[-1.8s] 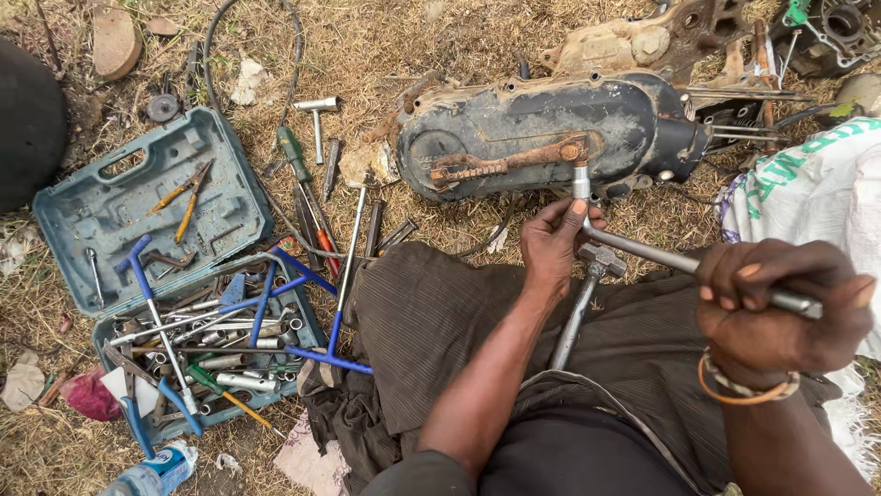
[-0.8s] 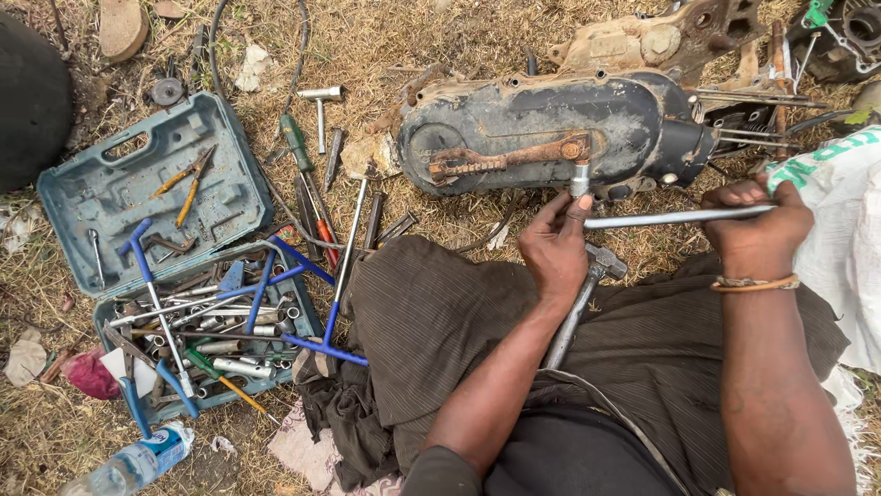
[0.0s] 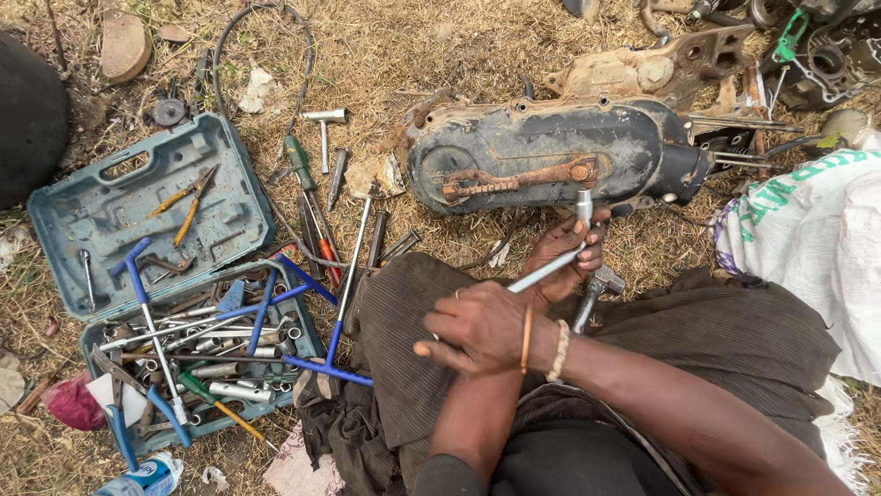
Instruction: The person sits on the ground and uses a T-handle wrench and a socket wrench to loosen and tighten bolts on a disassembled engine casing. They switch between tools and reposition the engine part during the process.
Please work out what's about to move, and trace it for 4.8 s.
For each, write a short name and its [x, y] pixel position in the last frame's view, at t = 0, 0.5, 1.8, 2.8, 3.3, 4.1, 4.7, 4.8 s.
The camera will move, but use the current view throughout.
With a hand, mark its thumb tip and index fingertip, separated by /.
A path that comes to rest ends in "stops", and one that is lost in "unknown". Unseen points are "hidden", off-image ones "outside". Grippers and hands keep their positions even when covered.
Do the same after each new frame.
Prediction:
L-shaped silver socket wrench: [530, 280] [702, 261] [672, 292] [533, 278] [706, 267] [697, 238] [527, 263] [532, 303]
left hand: [576, 224]/[603, 215] [589, 219]/[594, 213] [585, 227]/[586, 220] [571, 211]/[588, 213] [590, 221]/[590, 210] [591, 210]/[579, 203] [552, 230]/[587, 232] [569, 239]/[597, 236]
right hand: [424, 353]/[454, 333] outside/[800, 274] [833, 348]/[743, 349] [439, 381]/[477, 343] [879, 270]/[810, 284] [865, 217]/[805, 225] [423, 314]/[425, 296] [451, 369]/[444, 342]

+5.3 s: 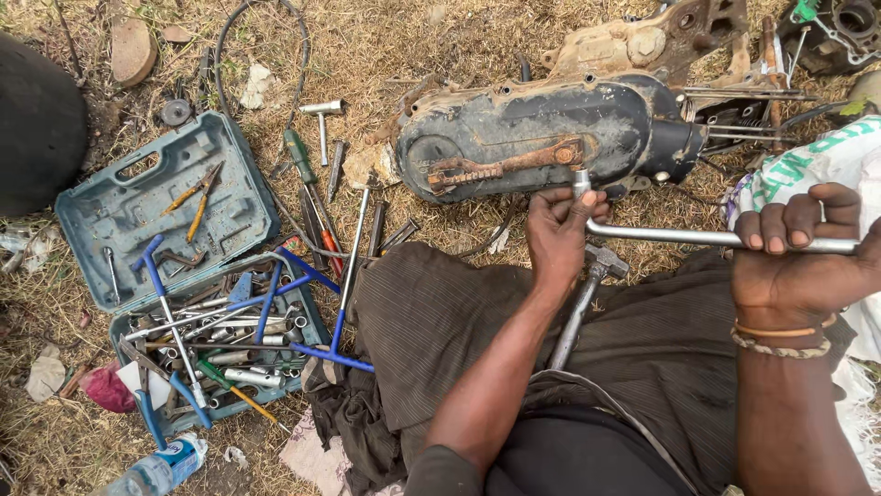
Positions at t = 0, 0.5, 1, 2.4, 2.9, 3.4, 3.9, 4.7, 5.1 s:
L-shaped silver socket wrench: [699, 237] [653, 204] [522, 267] [667, 209] [531, 225] [541, 274] [528, 231] [700, 227] [713, 224]
left hand: [587, 197]/[575, 193] [586, 190]/[561, 194] [572, 194]/[593, 197] [582, 203]/[574, 195] [556, 203]/[581, 202] [576, 210]/[599, 203] [544, 207]/[586, 210] [585, 192]/[574, 184] [582, 190]/[567, 186]
right hand: outside/[810, 218] [781, 170]/[745, 174] [450, 312]/[448, 295] [811, 188]/[769, 183] [444, 244]/[429, 225] [477, 360]/[462, 332] [441, 253]/[447, 247] [837, 247]/[798, 222] [775, 236]/[769, 229]

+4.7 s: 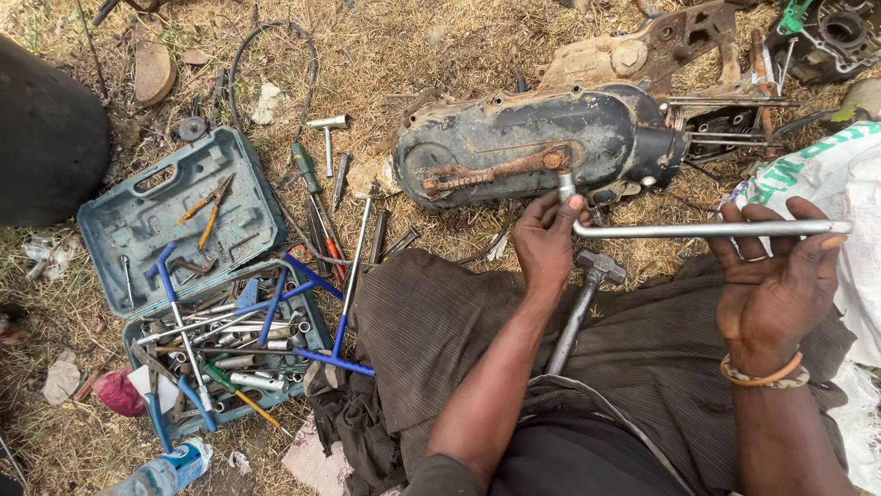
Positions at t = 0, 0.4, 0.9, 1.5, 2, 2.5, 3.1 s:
L-shaped silver socket wrench: [691, 230] [702, 227] [531, 233] [520, 298] [691, 252] [653, 217] [688, 236]
left hand: [578, 199]/[568, 191] [575, 196]/[561, 193] [471, 239]/[489, 226] [429, 267]/[456, 257] [576, 224]/[573, 211] [568, 202]/[557, 200] [571, 199]/[562, 194]
right hand: [826, 247]/[788, 225] [762, 237]/[757, 230] [473, 252]/[456, 229] [482, 301]/[469, 265] [780, 241]/[794, 227] [735, 204]/[750, 192] [814, 246]/[826, 232]

